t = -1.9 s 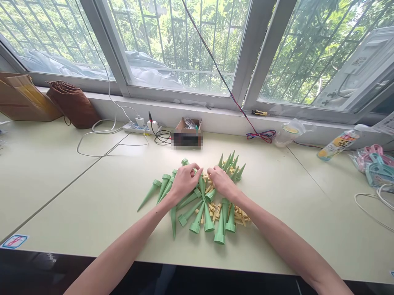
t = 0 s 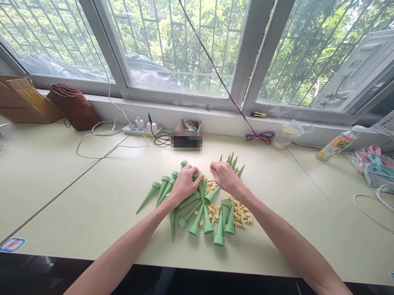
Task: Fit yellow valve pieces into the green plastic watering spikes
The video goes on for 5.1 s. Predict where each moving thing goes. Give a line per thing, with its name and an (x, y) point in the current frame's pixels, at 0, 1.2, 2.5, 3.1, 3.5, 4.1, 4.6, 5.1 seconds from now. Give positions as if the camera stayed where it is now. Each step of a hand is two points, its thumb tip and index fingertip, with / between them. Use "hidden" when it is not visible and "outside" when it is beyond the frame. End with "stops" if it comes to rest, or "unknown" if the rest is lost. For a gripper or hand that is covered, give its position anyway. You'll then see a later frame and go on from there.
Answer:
left hand: (203, 175)/(200, 177) (202, 166)/(198, 170) stops
right hand: (213, 169)/(211, 174) (210, 163)/(209, 167) (206, 172)/(205, 171) (207, 172)/(206, 172) (208, 170)/(206, 171) (207, 171)/(206, 172) stops

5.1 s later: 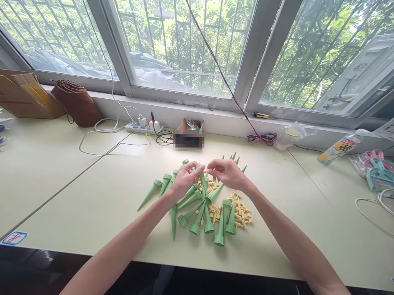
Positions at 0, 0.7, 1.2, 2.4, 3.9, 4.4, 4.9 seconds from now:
right hand: (208, 172)/(208, 172) (208, 172)/(208, 171) (208, 169)/(208, 174) (209, 169)/(214, 179) (209, 169)/(213, 179) (209, 170)/(209, 173) (209, 168)/(214, 178)

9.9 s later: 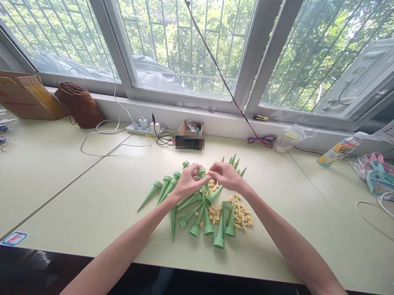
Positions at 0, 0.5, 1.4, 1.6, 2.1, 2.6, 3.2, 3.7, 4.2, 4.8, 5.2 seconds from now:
left hand: (212, 178)/(207, 171) (211, 178)/(207, 172) (211, 179)/(207, 173) (211, 178)/(207, 173) (212, 179)/(207, 174) (212, 178)/(207, 173) (212, 179)/(208, 173) (211, 180)/(208, 174) (209, 180)/(208, 176) (208, 180)/(208, 179) (208, 173)/(202, 169)
right hand: (209, 173)/(210, 176) (209, 174)/(210, 177) (209, 171)/(211, 179) (209, 172)/(211, 180) (209, 172)/(212, 179) (209, 169)/(213, 179) (208, 166)/(215, 179) (208, 167)/(215, 181) (207, 169)/(218, 179) (208, 170)/(221, 177) (212, 160)/(220, 176)

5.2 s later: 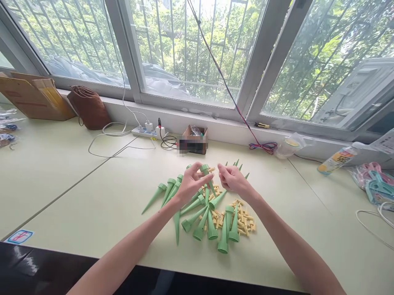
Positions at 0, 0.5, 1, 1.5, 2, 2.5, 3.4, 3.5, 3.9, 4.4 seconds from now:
green plastic watering spike: (209, 179) (207, 177) (207, 176) (208, 175) (207, 174) (207, 172) (238, 189) (248, 196) (258, 194) (252, 181)
yellow valve piece: (211, 170) (207, 171) (207, 172) (208, 172) (207, 171) (202, 170) (234, 183) (244, 188) (255, 189) (249, 179)
left hand: (213, 176)/(207, 172) (206, 168)/(206, 169) (206, 169)/(208, 168) (207, 174)/(209, 167) (212, 176)/(209, 169) (208, 172)/(204, 168) (213, 174)/(217, 178) (215, 175)/(216, 180) (221, 191)/(224, 194) (224, 195)/(213, 204)
right hand: (217, 164)/(225, 179) (202, 191)/(219, 198) (203, 192)/(220, 197) (204, 190)/(219, 196) (204, 189)/(218, 196) (211, 180)/(210, 179) (257, 191)/(252, 191) (264, 193)/(262, 196) (263, 183)/(264, 191) (255, 172)/(254, 177)

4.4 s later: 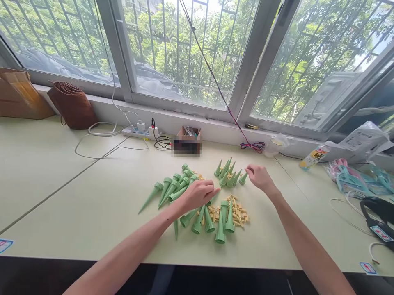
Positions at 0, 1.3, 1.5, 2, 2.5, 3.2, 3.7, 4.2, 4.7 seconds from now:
green plastic watering spike: hidden hidden hidden (203, 189) (203, 182) (201, 175) (198, 173) stops
left hand: (219, 190)/(210, 200) (210, 179)/(202, 187) (208, 181)/(206, 182) (206, 182)/(206, 183) (205, 174)/(206, 174) (205, 173)/(204, 168) (201, 171)/(200, 167) (201, 169)/(198, 165) (199, 166)/(196, 166)
right hand: (246, 169)/(246, 174) (236, 181)/(231, 184) (222, 190)/(220, 191) (220, 191)/(218, 192) (223, 188)/(220, 189) (207, 188)/(206, 189) (205, 195)/(203, 192) stops

